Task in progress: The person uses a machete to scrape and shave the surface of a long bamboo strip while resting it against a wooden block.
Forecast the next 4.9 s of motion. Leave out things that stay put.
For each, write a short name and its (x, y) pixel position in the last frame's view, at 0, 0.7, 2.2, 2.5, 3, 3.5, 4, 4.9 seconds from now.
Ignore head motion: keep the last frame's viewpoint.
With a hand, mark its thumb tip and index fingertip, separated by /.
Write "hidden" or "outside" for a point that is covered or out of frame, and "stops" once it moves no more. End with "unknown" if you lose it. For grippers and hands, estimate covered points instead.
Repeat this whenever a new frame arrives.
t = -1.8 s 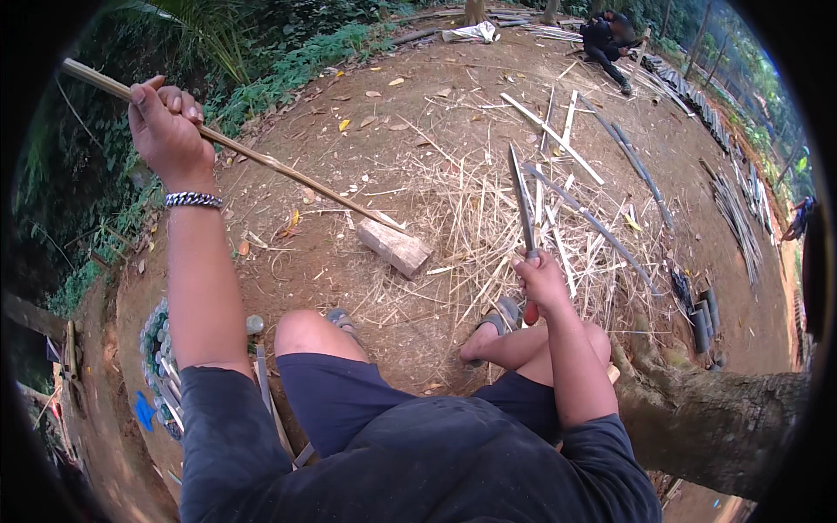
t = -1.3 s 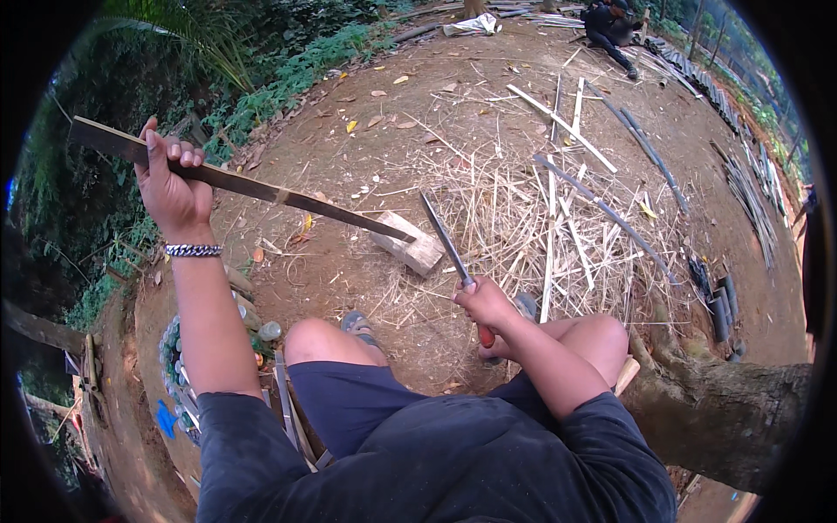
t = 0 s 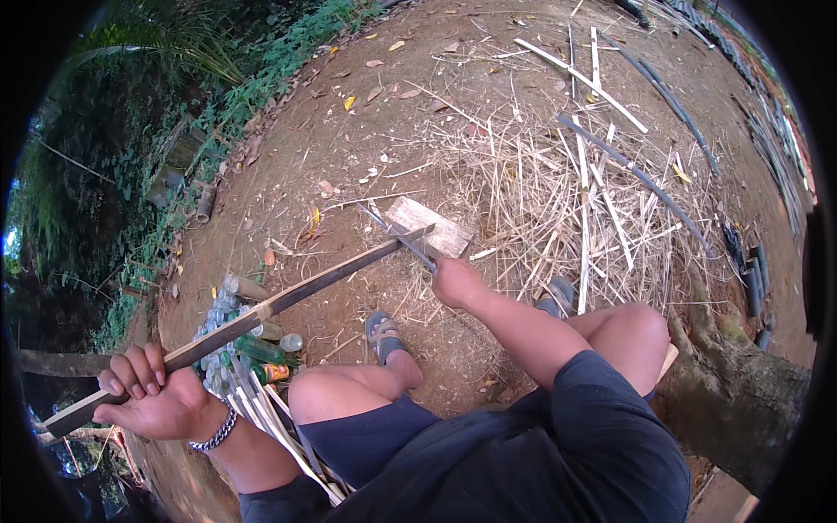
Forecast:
long bamboo strip: (263, 311) (237, 314) (258, 312) (255, 302) (249, 299) (254, 279) (266, 306) (268, 290)
machete with red handle: (407, 243) (450, 244) (420, 245) (418, 246) (443, 243) (415, 225) (347, 251) (423, 226)
left hand: (92, 421)/(117, 393) (80, 398)/(107, 378) (102, 426)/(124, 398) (93, 412)/(115, 389) (86, 399)/(108, 373) (79, 368)/(104, 339) (112, 443)/(139, 390) (94, 410)/(131, 385)
right hand: (433, 280)/(435, 275) (467, 273)/(468, 270) (439, 278)/(440, 270) (439, 283)/(438, 276) (463, 279)/(467, 279) (434, 278)/(439, 270) (388, 299)/(389, 289) (432, 262)/(434, 259)

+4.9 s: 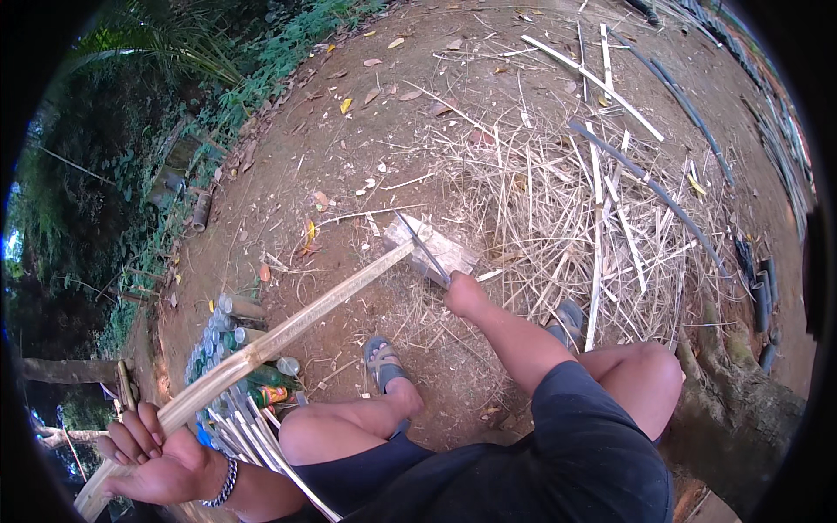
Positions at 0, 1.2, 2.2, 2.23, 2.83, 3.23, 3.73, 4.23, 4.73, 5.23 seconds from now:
long bamboo strip: (255, 354) (248, 379) (249, 412) (248, 416) (252, 452) (248, 447) (264, 408) (251, 377) (236, 382) (233, 378)
machete with red handle: (429, 254) (395, 282) (262, 378) (259, 382) (273, 408) (279, 405) (320, 337) (418, 263) stops
left hand: (103, 485)/(131, 462) (137, 501)/(148, 463) outside/(165, 494) outside/(167, 497) outside/(192, 520) outside/(189, 515) outside/(172, 506) outside/(143, 480) (113, 507)/(130, 467) (114, 501)/(131, 461)
right hand: (438, 295)/(441, 290) (424, 329)/(427, 319) (340, 418)/(337, 400) (338, 420)/(334, 402) (368, 422)/(366, 410) (372, 410)/(368, 402) (401, 360)/(400, 347) (432, 311)/(431, 302) (449, 294)/(449, 287) (446, 300)/(446, 291)

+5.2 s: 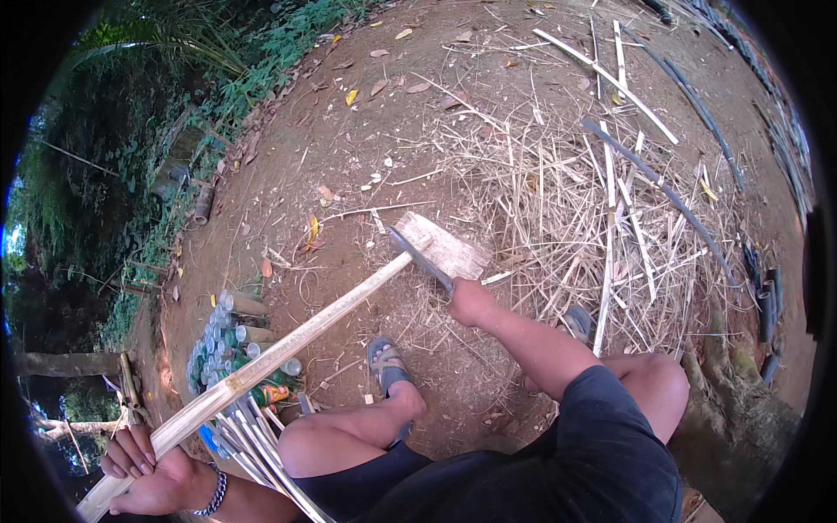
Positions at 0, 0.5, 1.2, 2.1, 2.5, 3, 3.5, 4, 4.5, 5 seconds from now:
long bamboo strip: (230, 388) (240, 392) (233, 381) (252, 405) (241, 392) (179, 460) (182, 454) (251, 424) (270, 423) (256, 404)
machete with red handle: (426, 263) (393, 272) (494, 275) (346, 295) (401, 262) (452, 234) (473, 245) (396, 293) (386, 286) (406, 263)
left hand: (116, 515)/(130, 478) (121, 522)/(138, 491) (106, 494)/(116, 462) outside/(163, 513) (121, 516)/(145, 495) (137, 508)/(158, 485) (137, 486)/(130, 448) outside/(179, 514) outside outside
right hand: (455, 303)/(455, 294) (446, 305)/(446, 297) (479, 316)/(484, 317) (417, 329)/(415, 319) (450, 298)/(451, 289) (471, 259)/(474, 256) (481, 278)/(482, 277) (421, 348)/(427, 340) (416, 334)/(418, 323) (433, 310)/(437, 299)

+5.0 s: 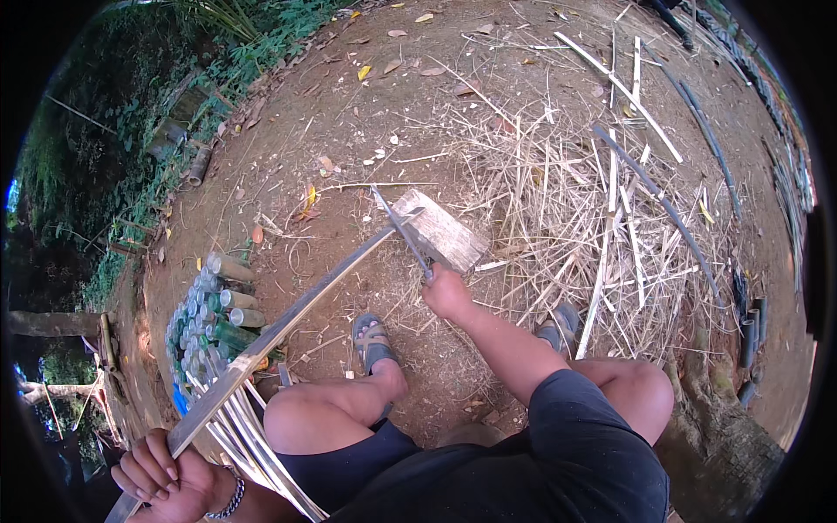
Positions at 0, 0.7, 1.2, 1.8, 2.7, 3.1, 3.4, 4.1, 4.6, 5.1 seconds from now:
long bamboo strip: (242, 365) (232, 345) (224, 348) (234, 350) (212, 344) (214, 350) (213, 355) (216, 353) (222, 335) (185, 426)
machete with red handle: (407, 238) (431, 230) (373, 243) (352, 244) (433, 225) (430, 225) (388, 235) (422, 225) (450, 236) (494, 285)
left hand: outside/(145, 494) (105, 489)/(128, 456) (109, 491)/(120, 455) (110, 495)/(133, 471) (97, 454)/(117, 436) (103, 461)/(124, 442) (106, 459)/(123, 437) (106, 453)/(125, 431) (125, 412)/(132, 380) (149, 450)/(148, 425)
right hand: (429, 288)/(433, 278) (444, 275)/(447, 270) (403, 298)/(407, 286) (407, 287)/(405, 274) (448, 268)/(451, 261) (441, 265)/(445, 257) (429, 274)/(431, 264) (437, 267)/(440, 260) (453, 282)/(457, 277) (496, 326)/(499, 327)

